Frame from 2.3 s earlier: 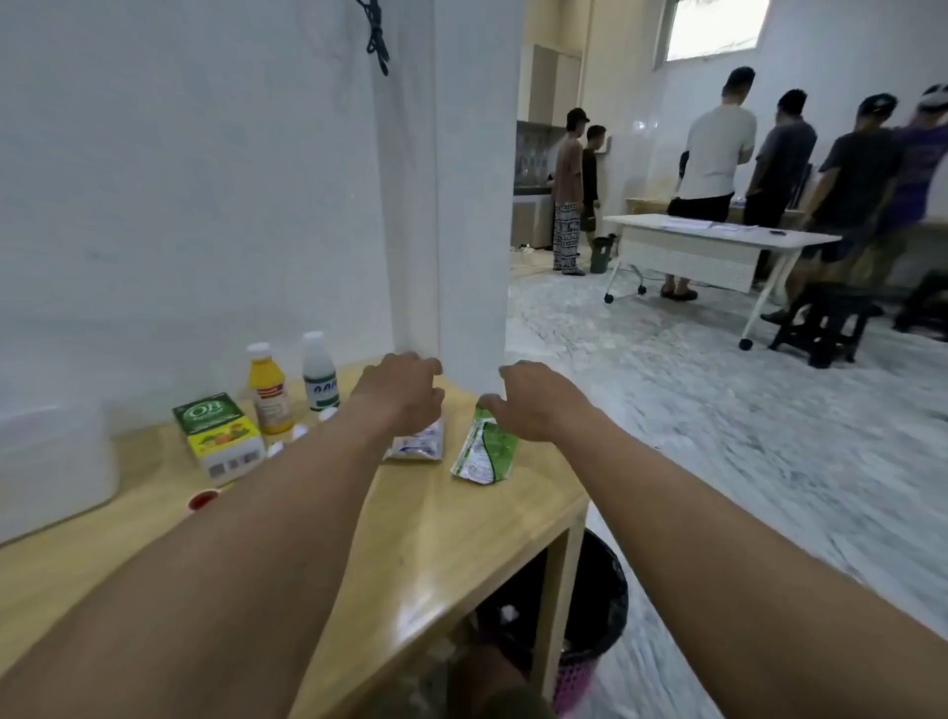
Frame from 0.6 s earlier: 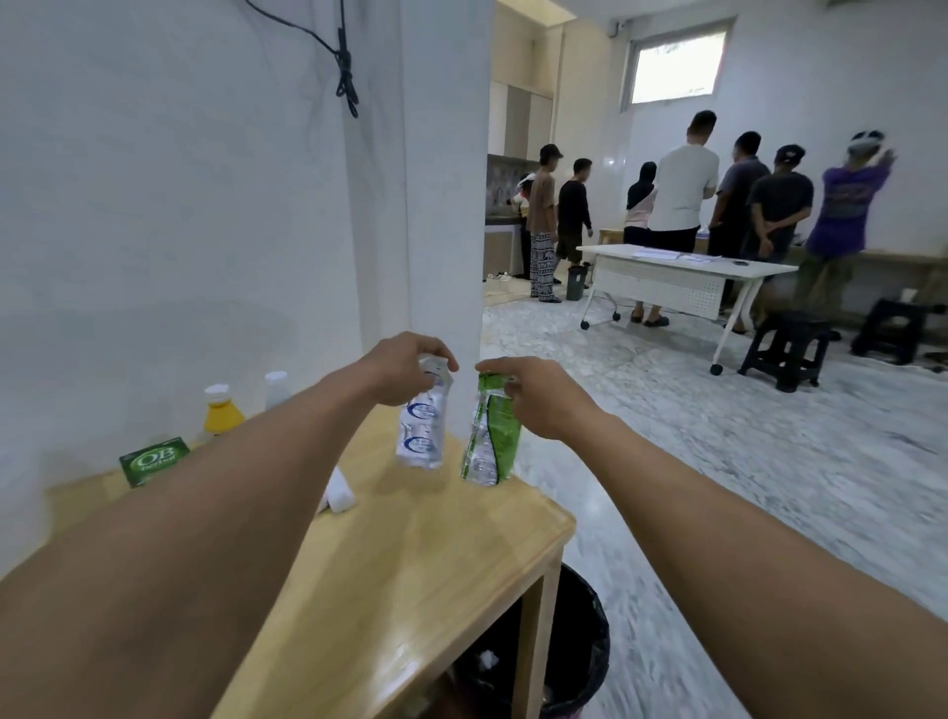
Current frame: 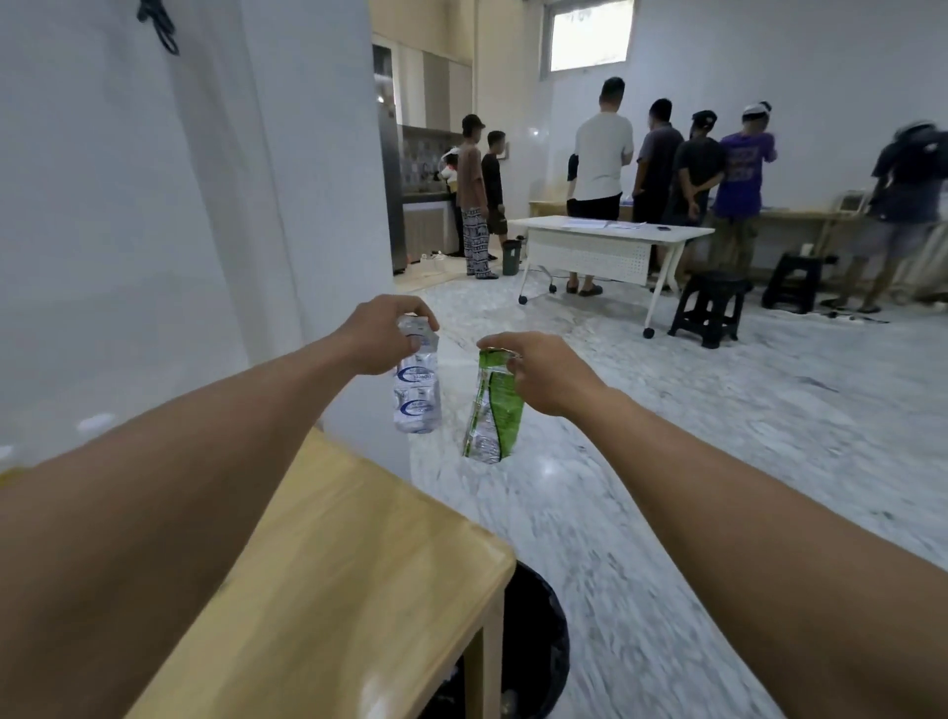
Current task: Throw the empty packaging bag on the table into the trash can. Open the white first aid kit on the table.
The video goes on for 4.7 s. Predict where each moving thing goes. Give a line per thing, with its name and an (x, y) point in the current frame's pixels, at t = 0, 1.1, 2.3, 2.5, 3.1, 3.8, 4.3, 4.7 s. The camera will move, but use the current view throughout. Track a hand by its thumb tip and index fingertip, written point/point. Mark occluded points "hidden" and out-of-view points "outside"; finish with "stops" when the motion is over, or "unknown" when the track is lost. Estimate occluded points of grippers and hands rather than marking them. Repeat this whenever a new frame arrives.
white and blue empty packet: (416, 379) (486, 558) hidden hidden hidden hidden hidden hidden
green empty packet: (493, 408) (524, 562) hidden hidden hidden hidden hidden hidden
left hand: (418, 342)/(436, 330) (477, 508)/(492, 496) (203, 370)/(197, 339) outside outside outside outside outside
right hand: (524, 362)/(482, 340) (540, 537)/(521, 512) (299, 364)/(316, 323) (118, 370)/(152, 313) outside outside outside outside

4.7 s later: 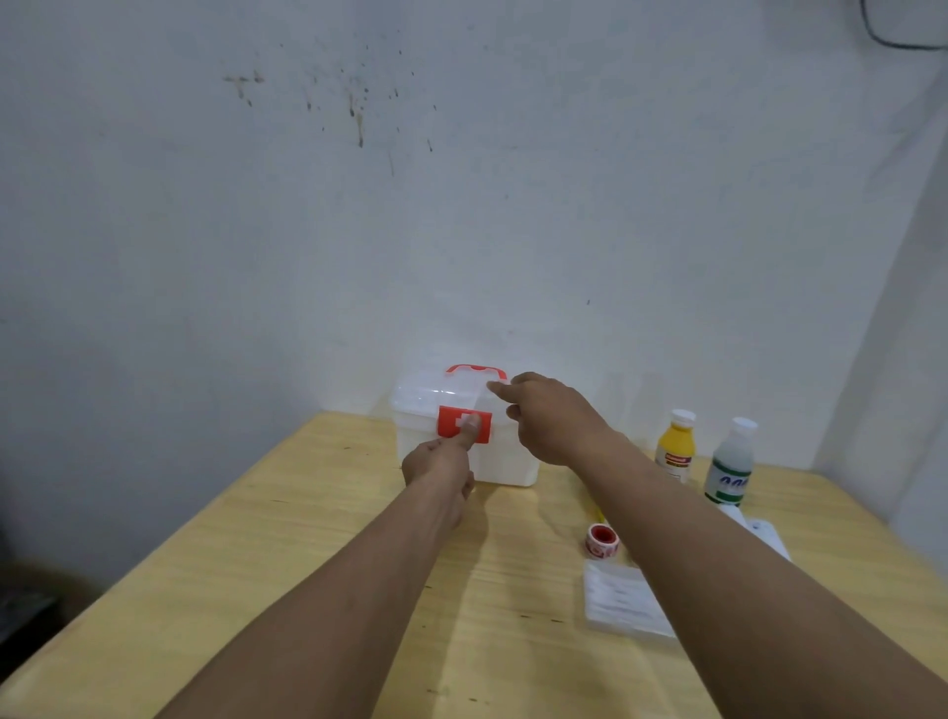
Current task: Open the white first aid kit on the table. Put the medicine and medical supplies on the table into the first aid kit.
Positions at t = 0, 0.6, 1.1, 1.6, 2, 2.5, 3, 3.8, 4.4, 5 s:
green and yellow medicine box: (612, 492) (612, 492) (612, 492) (612, 492) (612, 492) (612, 492) (612, 492) (611, 479) (604, 405) (528, 415)
left hand: (474, 412)/(457, 444) (473, 386)/(459, 408) (455, 390)/(392, 371) (424, 349)/(392, 335) (389, 341)/(381, 331) (412, 347)/(396, 300) (433, 361)/(405, 317) (484, 430)/(474, 395) (450, 411)/(445, 385) (445, 418)/(447, 393)
right hand: (523, 406)/(489, 370) (528, 407)/(507, 375) (525, 418)/(533, 366) (534, 369)/(556, 358) (532, 376)/(552, 342) (533, 399)/(569, 331) (536, 389)/(564, 347) (603, 478)/(623, 473) (607, 415)/(635, 401) (551, 386)/(547, 375)

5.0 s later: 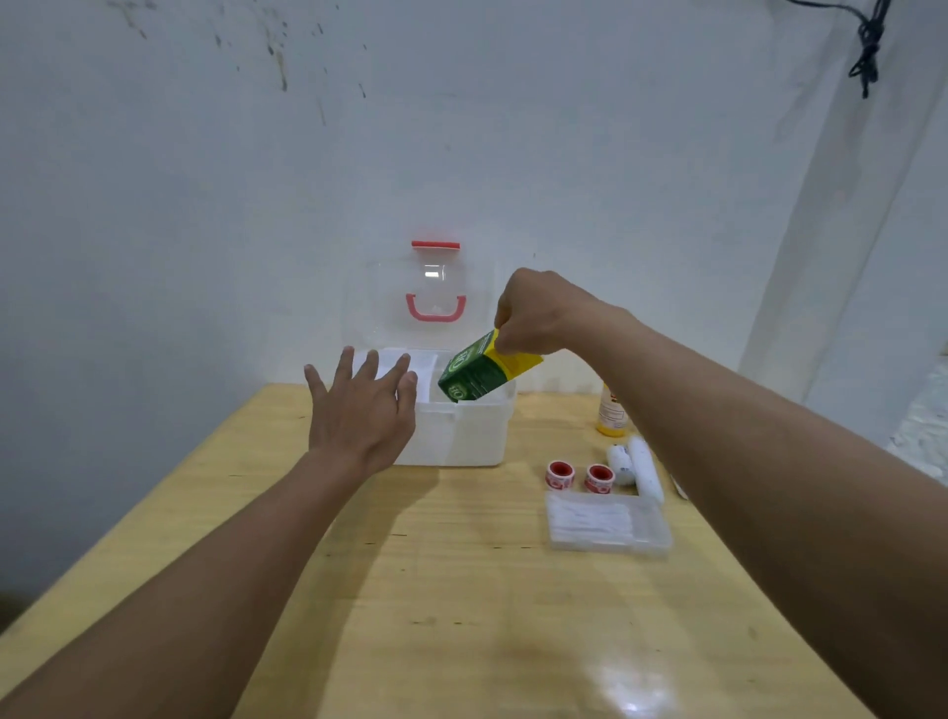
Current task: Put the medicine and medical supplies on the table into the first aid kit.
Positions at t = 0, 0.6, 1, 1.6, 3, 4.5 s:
green and yellow medicine box: (486, 366) (455, 388) (448, 395) (446, 392) hidden hidden
clear flat case of cotton swabs: (607, 523) (607, 523) (607, 523) (607, 523) (597, 526) (452, 388)
left hand: (406, 374)/(404, 352) (405, 375)/(407, 353) (404, 374)/(408, 354) (405, 372)/(407, 350) (438, 390)/(431, 361) (391, 377)/(400, 364)
right hand: (507, 335)/(502, 326) (463, 384)/(462, 373) (468, 375)/(472, 384) (458, 356)/(459, 377) (640, 543)/(585, 488) (469, 363)/(465, 370)

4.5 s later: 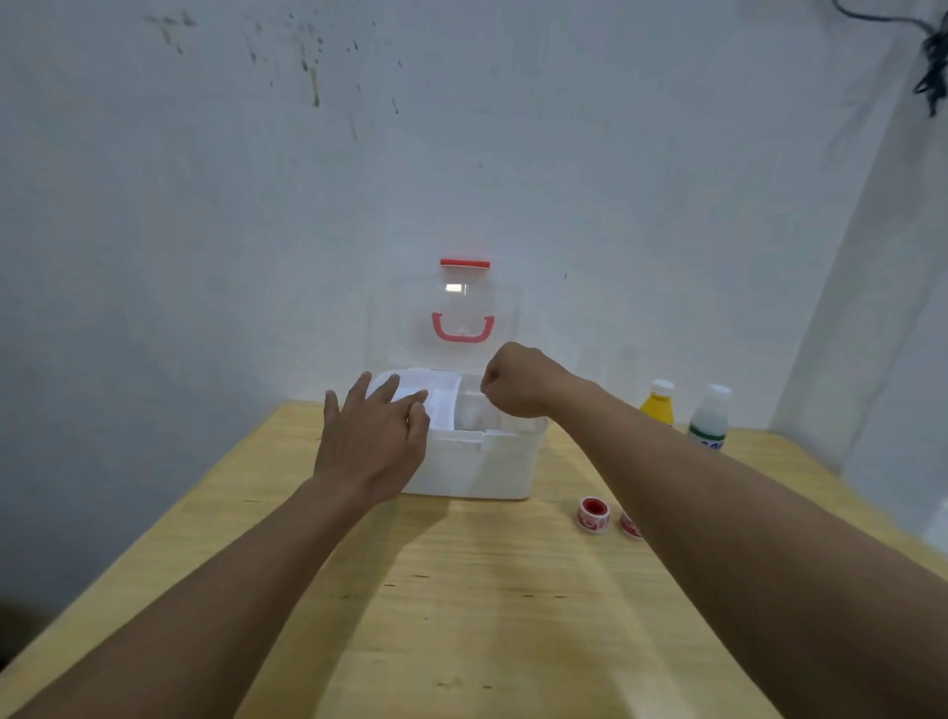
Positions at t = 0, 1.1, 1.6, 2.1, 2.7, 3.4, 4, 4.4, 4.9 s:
yellow bottle with white cap: (658, 406) (658, 406) (658, 437) (595, 362) (510, 402) stops
white bottle with green label: (709, 420) (709, 420) (709, 420) (709, 420) (709, 420) (712, 431) (715, 441) (630, 381) (520, 386)
left hand: (415, 401)/(424, 386) (477, 408)/(471, 385) (473, 412)/(470, 388) (437, 400)/(436, 379) (437, 406)/(441, 388) (442, 398)/(436, 386) (452, 403)/(439, 393) (442, 404)/(435, 387) (440, 403)/(439, 390)
right hand: (496, 387)/(491, 395) (629, 386)/(607, 365) (670, 398)/(666, 390) (609, 312)/(594, 298) (517, 365)/(504, 350) (610, 358)/(604, 342) (714, 400)/(712, 397) (640, 336)/(632, 316) (521, 340)/(522, 317)

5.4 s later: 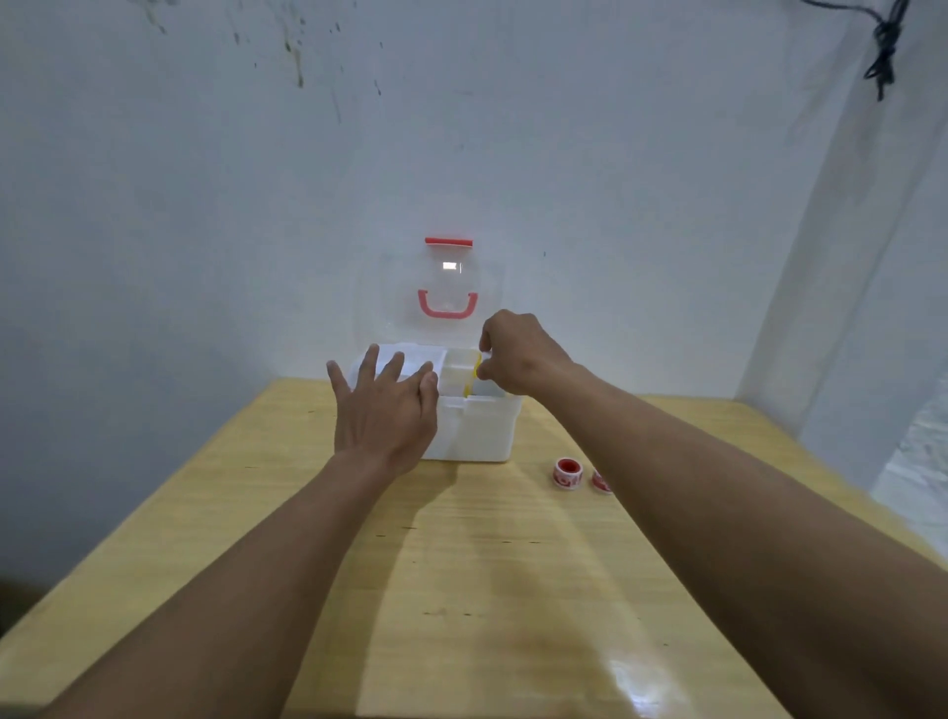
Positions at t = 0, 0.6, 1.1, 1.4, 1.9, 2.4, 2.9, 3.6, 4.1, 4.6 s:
pair of long white bandage rolls: (699, 470) (699, 470) (699, 470) (705, 477) (690, 438) (523, 345) (465, 377) (464, 392) (464, 394) hidden
left hand: (424, 374)/(426, 361) (426, 376)/(426, 363) (431, 378)/(426, 370) (431, 380)/(427, 374) (429, 376)/(424, 357) (402, 372)/(396, 350) stops
right hand: (487, 367)/(489, 348) (498, 344)/(511, 334) (657, 386)/(653, 380) (685, 464)/(708, 464) (685, 448)/(711, 439) (534, 363)/(528, 321) (489, 368)/(463, 350) (481, 368)/(451, 374) (479, 374)/(450, 372) (503, 373)/(503, 386)

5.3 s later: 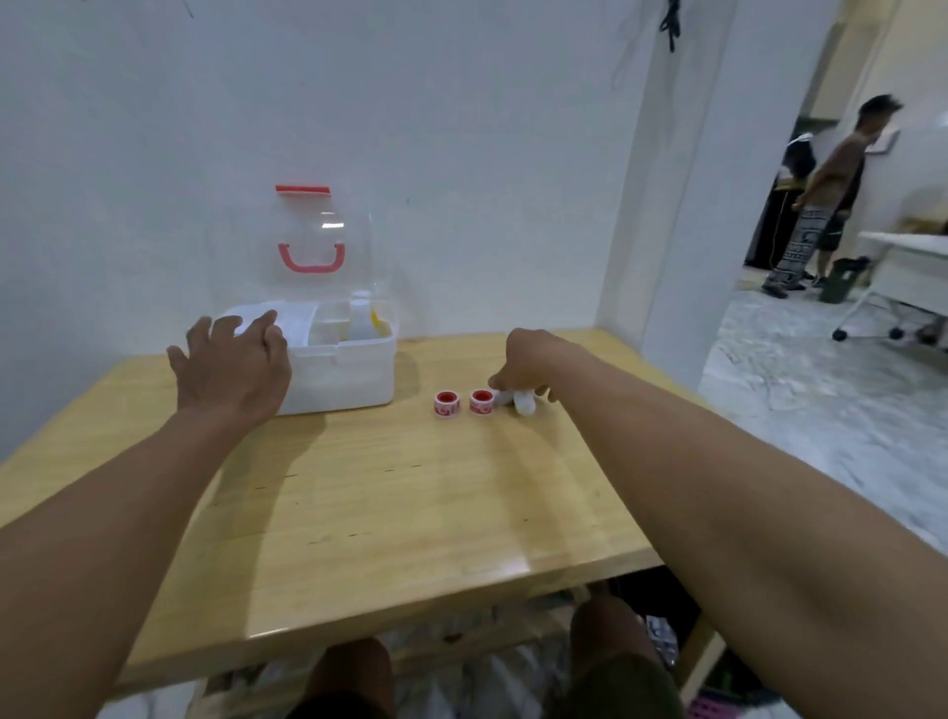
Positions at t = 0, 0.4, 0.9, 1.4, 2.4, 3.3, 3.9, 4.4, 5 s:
pair of short and long white bandage rolls: (515, 397) (510, 385) (470, 319) (339, 309) (326, 336) stops
pair of red and white tape rolls: (464, 402) (464, 402) (464, 402) (464, 402) (464, 402) (464, 402) (456, 404) (451, 383) (338, 291)
left hand: (268, 332)/(265, 316) (266, 332)/(266, 317) (266, 332)/(265, 313) (256, 329)/(258, 314) (257, 330)/(262, 314) (260, 332)/(261, 319) (259, 329)/(258, 316) (263, 328)/(247, 304) (226, 323)/(219, 311)
right hand: (495, 383)/(517, 378) (494, 395)/(512, 374) (468, 336)/(491, 328) (345, 314)/(341, 287) (359, 317)/(355, 336) (429, 306)/(410, 311) (448, 411)/(447, 377) (437, 383)/(454, 385) (314, 292)/(340, 295)

